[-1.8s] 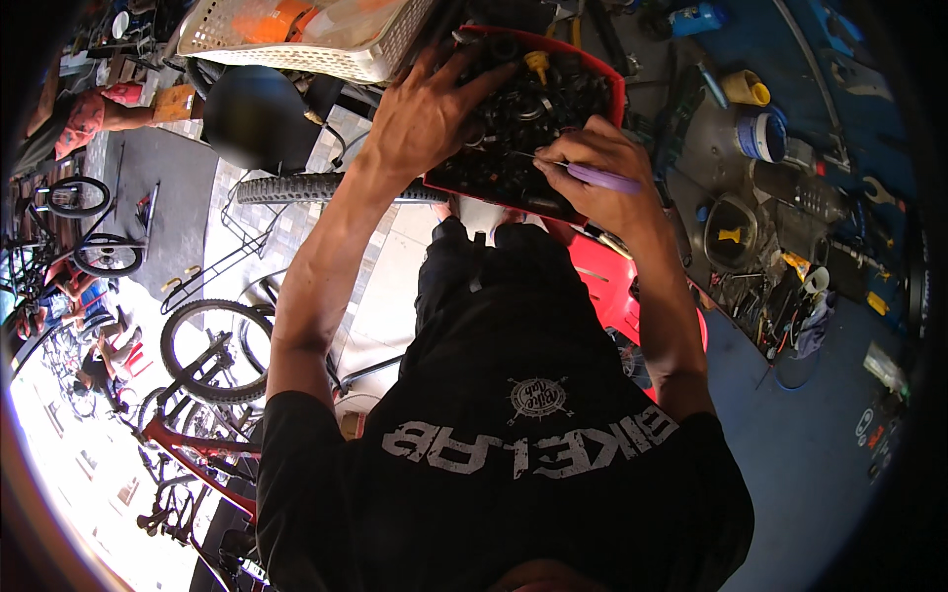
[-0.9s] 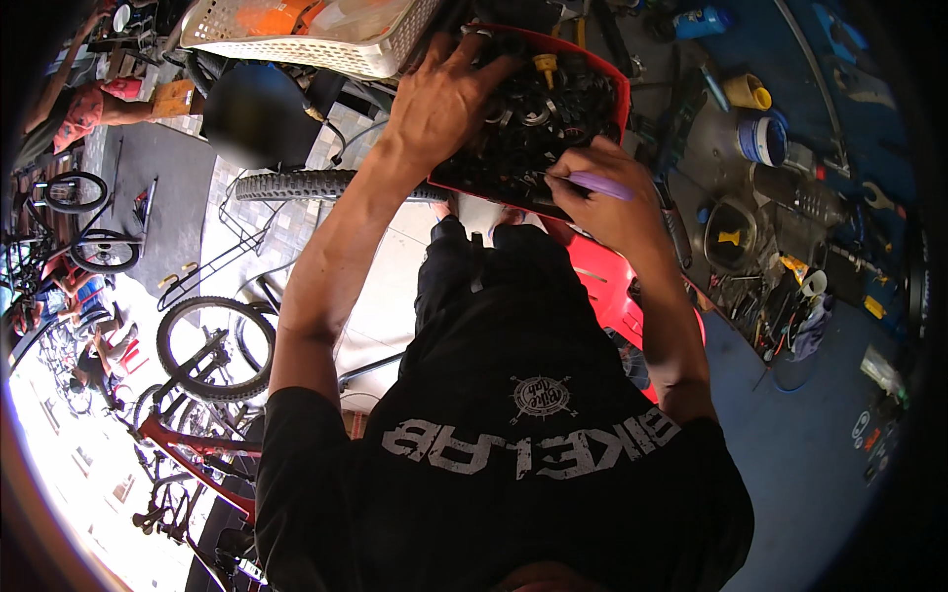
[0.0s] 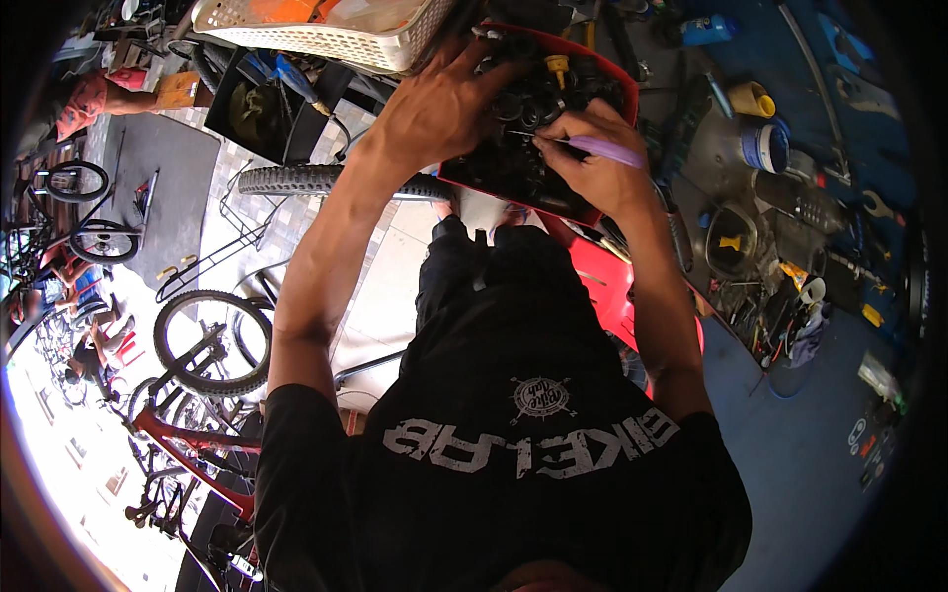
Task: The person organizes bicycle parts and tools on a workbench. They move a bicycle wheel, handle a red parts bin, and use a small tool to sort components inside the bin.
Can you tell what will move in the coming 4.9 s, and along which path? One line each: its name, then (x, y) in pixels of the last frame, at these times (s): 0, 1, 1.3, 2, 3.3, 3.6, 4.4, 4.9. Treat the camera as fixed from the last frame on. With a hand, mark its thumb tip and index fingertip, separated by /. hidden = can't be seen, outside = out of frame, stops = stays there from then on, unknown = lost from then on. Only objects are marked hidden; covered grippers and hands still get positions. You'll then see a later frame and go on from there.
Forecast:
purple-handled scissor blade: (584, 144) (585, 157) (570, 195) (586, 161) (590, 201) (613, 157) (677, 191) (582, 202)
left hand: (491, 115)/(531, 61) (492, 109)/(534, 66) (491, 111)/(535, 65) (527, 165)/(564, 71) (495, 122)/(542, 66) (512, 159)/(563, 78) (519, 129)/(572, 81) (518, 117)/(573, 79)
right hand: (538, 144)/(551, 136) (547, 158)/(559, 151) (556, 195)/(562, 188) (555, 161)/(563, 154) (577, 197)/(584, 193) (581, 166)/(590, 156) (619, 186)/(632, 177) (555, 197)/(564, 192)

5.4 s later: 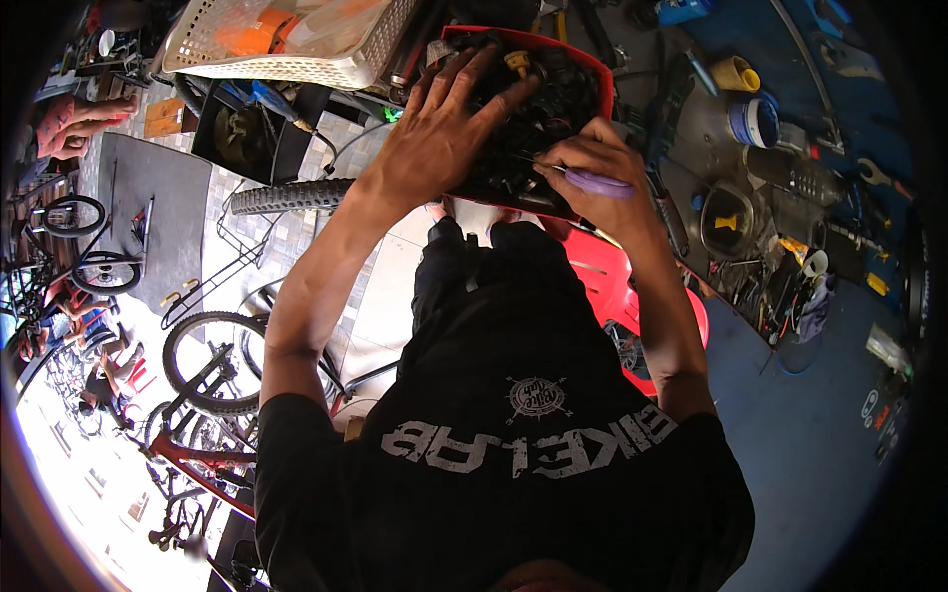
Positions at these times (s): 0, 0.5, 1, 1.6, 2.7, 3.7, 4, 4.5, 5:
purple-handled scissor blade: (579, 178) (595, 178) (596, 172) (596, 173) (647, 105) (618, 100) (620, 90) (615, 95) (615, 100)
left hand: (481, 128)/(531, 91) (515, 227)/(520, 162) (484, 230)/(474, 179) (505, 174)/(507, 167) (531, 122)/(524, 107) (527, 123)/(523, 111) (524, 107)/(518, 93) (541, 125)/(533, 111) (536, 116)/(539, 109)
right hand: (542, 171)/(549, 162) (560, 171)/(567, 160) (561, 169)/(570, 160) (562, 169)/(573, 160) (576, 118)/(561, 107) (561, 125)/(561, 120) stops

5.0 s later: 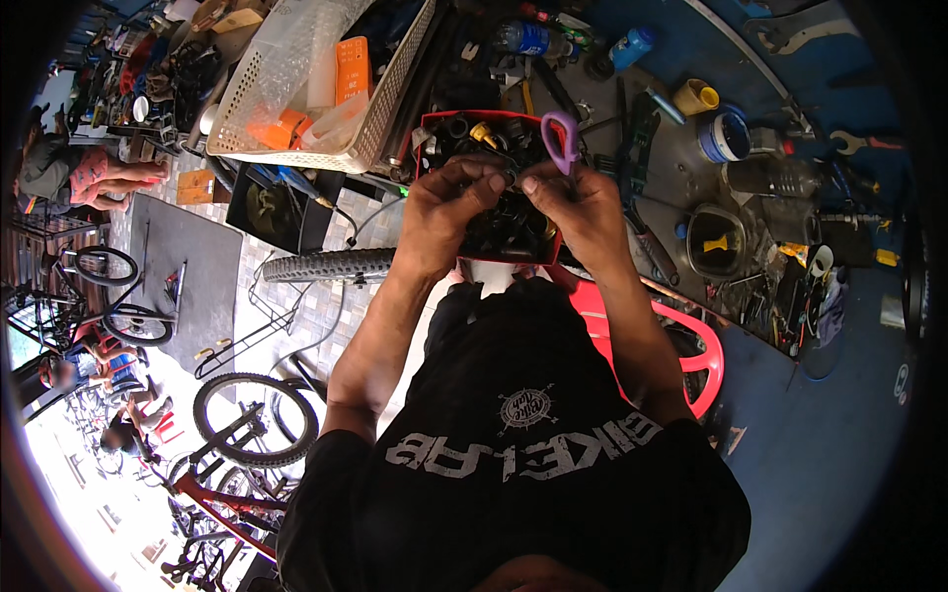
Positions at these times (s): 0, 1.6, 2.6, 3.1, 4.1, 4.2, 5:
purple-handled scissor blade: (561, 154) (549, 159) (545, 149) (551, 150) (632, 221) (616, 227) (581, 175)
small metal ring part: (511, 179) (511, 181) (511, 170) (515, 173) (426, 251) (430, 257) hidden
left hand: (496, 180)/(501, 174) (498, 193)/(497, 175) (503, 185)/(500, 171) (507, 190)/(503, 173) (442, 237)/(441, 225) (446, 242)/(445, 230) (530, 297)/(544, 274)
right hand: (520, 183)/(521, 176) (511, 190)/(518, 186) (513, 178)/(519, 176) (518, 177)/(523, 174) (596, 222)/(591, 217) (583, 230)/(586, 225) (549, 181)/(539, 181)

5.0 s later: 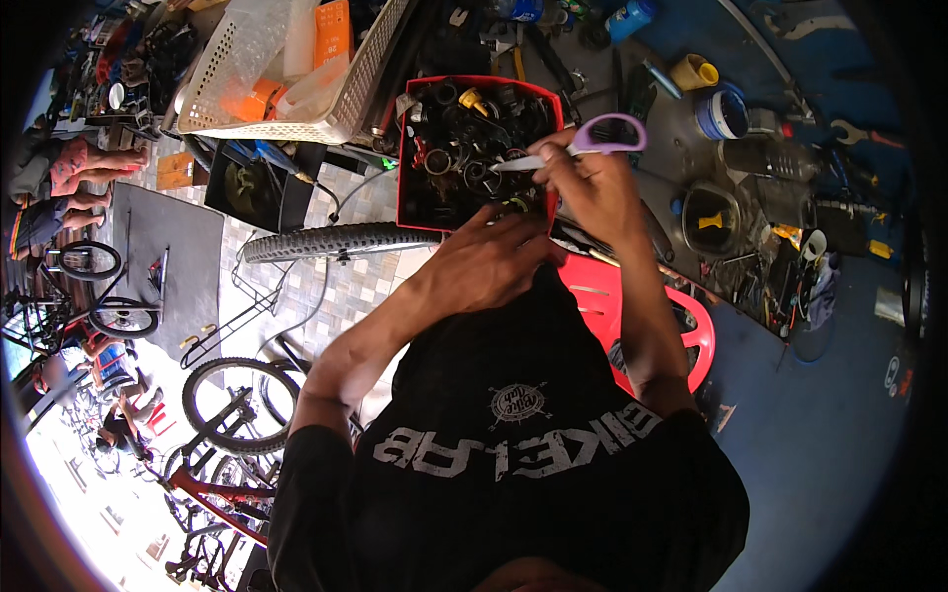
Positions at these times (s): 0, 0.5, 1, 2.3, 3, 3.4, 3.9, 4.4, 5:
purple-handled scissor blade: (578, 145) (595, 165) (581, 206) (565, 169) (562, 171) (534, 204) (571, 171) (555, 187) (536, 218)
left hand: (522, 273)/(537, 249) (489, 240)/(504, 216) (444, 233)/(448, 211) (524, 251)/(530, 226) (467, 244)/(471, 219) (465, 239)/(472, 218) (466, 236)/(475, 216) (458, 231)/(465, 215) (459, 233)/(463, 217)
right hand: (544, 151)/(533, 151) (564, 177)/(562, 176) (579, 211)/(566, 205) (551, 190)/(535, 183) (562, 179)/(546, 174) (527, 215)/(517, 205) (562, 189)/(552, 178) (547, 197)/(537, 187) (532, 224)/(519, 218)

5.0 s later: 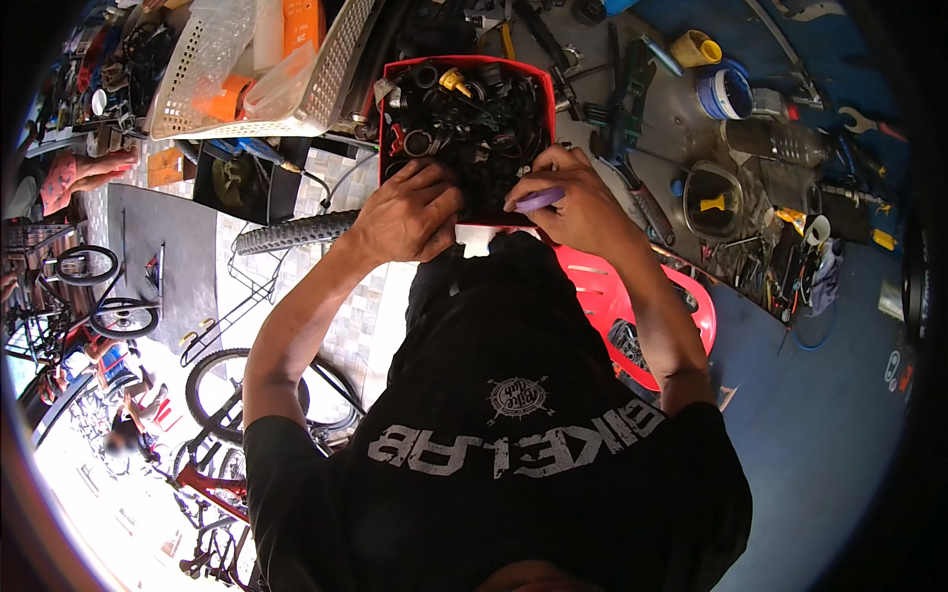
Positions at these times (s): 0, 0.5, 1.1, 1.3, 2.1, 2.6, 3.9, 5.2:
purple-handled scissor blade: (529, 203) (534, 206) (550, 209) (556, 224) (551, 209) (567, 204) (551, 235) (566, 197)
right hand: (524, 209)/(511, 203) (519, 210)/(506, 191) (541, 214)/(527, 192) (543, 227)/(529, 205) (533, 212)/(523, 195) (548, 211)/(539, 198) (530, 238)/(523, 230) (536, 195)/(537, 181)

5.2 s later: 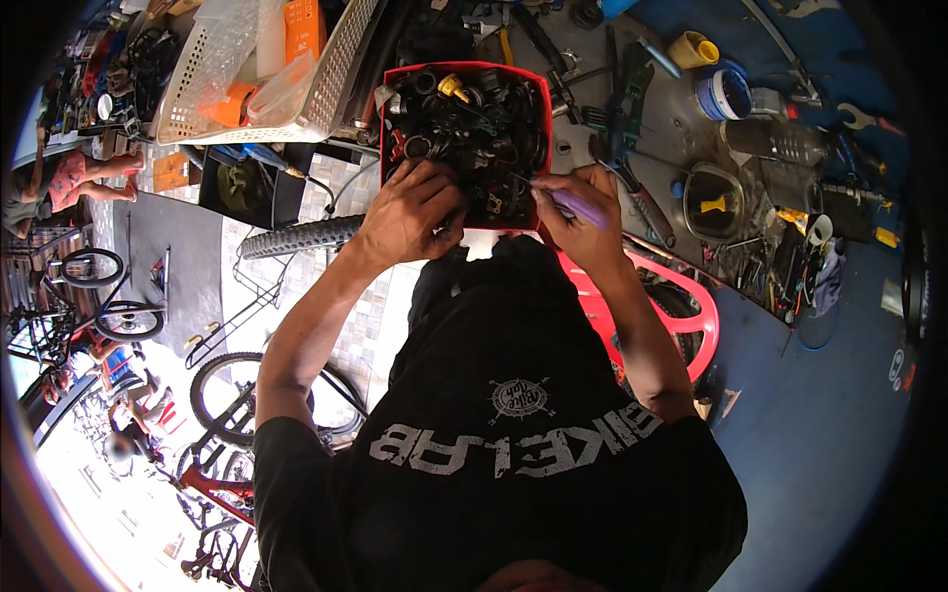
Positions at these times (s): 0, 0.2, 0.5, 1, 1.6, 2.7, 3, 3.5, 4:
purple-handled scissor blade: (564, 200) (570, 179) (573, 150) (562, 142) (549, 146) (568, 171) (566, 180) (568, 181) (603, 150)
left hand: (455, 216)/(454, 206) (452, 214)/(453, 204) (451, 212)/(451, 203) (451, 211)/(450, 202) (448, 210)/(449, 201) (464, 217)/(471, 207) (477, 220)/(474, 212) (424, 172)/(422, 162) (346, 258)/(345, 250)
right hand: (535, 198)/(536, 185) (538, 184)/(543, 172) (540, 169)/(548, 150) (536, 169)/(539, 147) (528, 175)/(526, 153) (546, 195)/(542, 179) (540, 204)/(536, 186) (544, 207)/(541, 190) (581, 177)/(573, 167)

